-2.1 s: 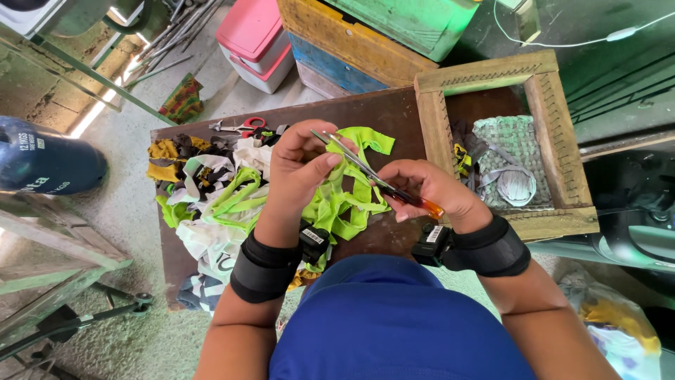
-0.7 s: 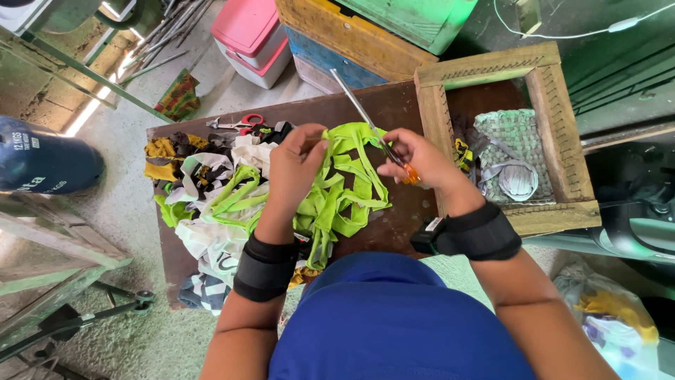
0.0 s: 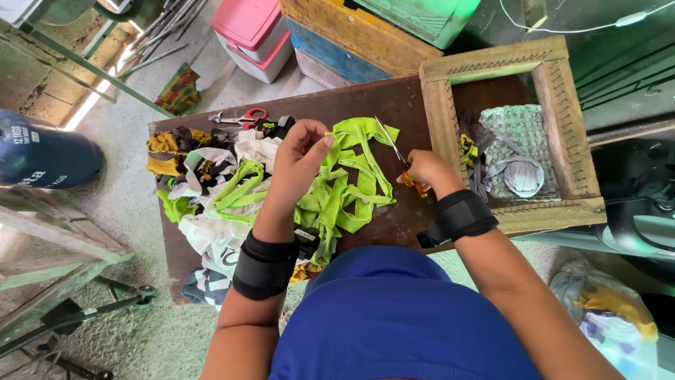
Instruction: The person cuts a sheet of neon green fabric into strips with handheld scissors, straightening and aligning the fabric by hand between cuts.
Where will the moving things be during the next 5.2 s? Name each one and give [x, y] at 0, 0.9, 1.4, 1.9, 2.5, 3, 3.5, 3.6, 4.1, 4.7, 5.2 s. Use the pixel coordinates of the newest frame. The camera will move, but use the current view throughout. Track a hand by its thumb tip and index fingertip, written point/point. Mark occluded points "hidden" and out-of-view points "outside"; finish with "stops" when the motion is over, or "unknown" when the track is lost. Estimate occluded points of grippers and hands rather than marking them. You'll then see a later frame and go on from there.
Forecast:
orange-handled scissors: [402, 160] [392, 190] stops
left hand: [330, 139]/[326, 137] [358, 143]/[358, 141] [297, 124]/[341, 106] [335, 142]/[342, 112] [347, 147]/[346, 138] [349, 166]/[335, 152] [336, 174]/[341, 152] [340, 167]/[342, 142] [356, 159]/[351, 150] [350, 167]/[349, 158] [346, 166]/[349, 160]
right hand: [398, 181]/[411, 160] [363, 153]/[357, 134] [335, 177]/[334, 158] [347, 147]/[348, 146] [353, 169]/[353, 131] [373, 139]/[367, 130] [383, 138]/[375, 135] [383, 139]/[378, 137] [376, 144]/[369, 132] [366, 174]/[346, 141] [366, 153]/[359, 152]

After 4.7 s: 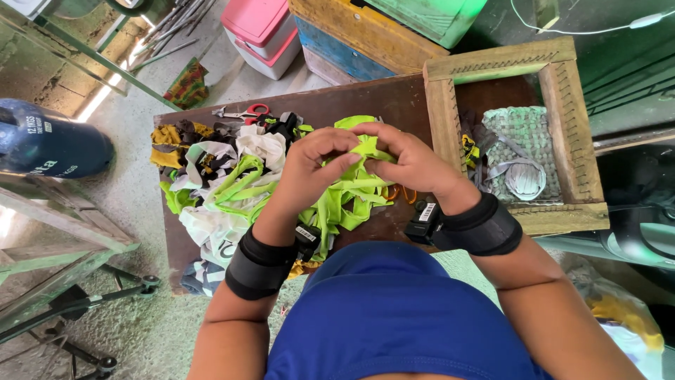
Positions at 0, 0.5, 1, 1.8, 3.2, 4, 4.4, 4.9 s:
left hand: [356, 158]/[355, 150] [352, 158]/[356, 152] [341, 149]/[345, 143] [353, 155]/[355, 147] [356, 162]/[361, 155] [356, 158]/[356, 143] [348, 156]/[353, 141] [359, 159]/[352, 154]
right hand: [372, 167]/[354, 133] [373, 147]/[367, 145] [373, 148]/[369, 136] [367, 157]/[367, 137] [377, 159]/[376, 139] [364, 152]/[358, 140] [362, 160]/[359, 145] [367, 151]/[361, 141]

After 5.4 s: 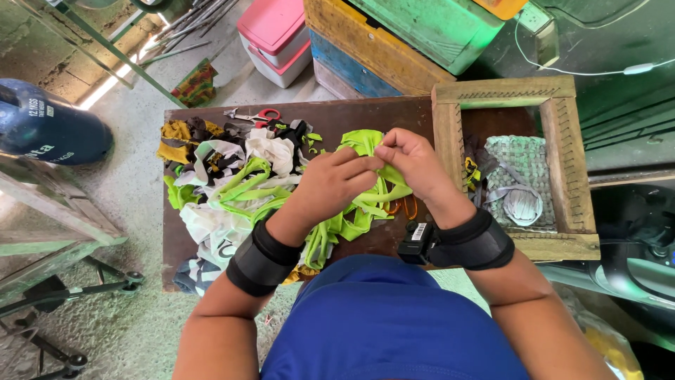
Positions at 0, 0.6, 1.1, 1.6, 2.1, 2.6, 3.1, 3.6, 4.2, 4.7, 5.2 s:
left hand: [363, 184]/[367, 180] [360, 144]/[351, 142] [362, 143]/[358, 144] [356, 139]/[349, 140] [370, 171]/[379, 165] [380, 175]/[387, 165] [383, 167]/[385, 146] [378, 167]/[378, 158] [379, 167]/[392, 148] [378, 153]/[378, 141] [381, 150]/[387, 138]
right hand: [378, 150]/[380, 152] [368, 163]/[373, 144] [371, 154]/[374, 138] [368, 169]/[372, 163] [388, 155]/[383, 163] [382, 172]/[375, 164] [387, 169]/[383, 165] [392, 163]/[395, 159] [390, 161]/[388, 158] [389, 150]/[389, 143] [396, 154]/[390, 150]

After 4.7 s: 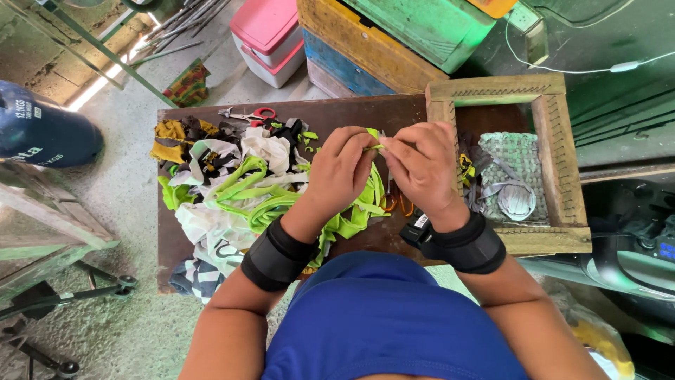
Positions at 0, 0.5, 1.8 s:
neon green fabric: [359, 190] [360, 191] [342, 185]
left hand: [373, 152]/[373, 140] [375, 149]/[382, 137] [341, 137]/[340, 133]
right hand: [384, 149]/[384, 142] [390, 152]/[385, 149] [371, 182]/[378, 175]

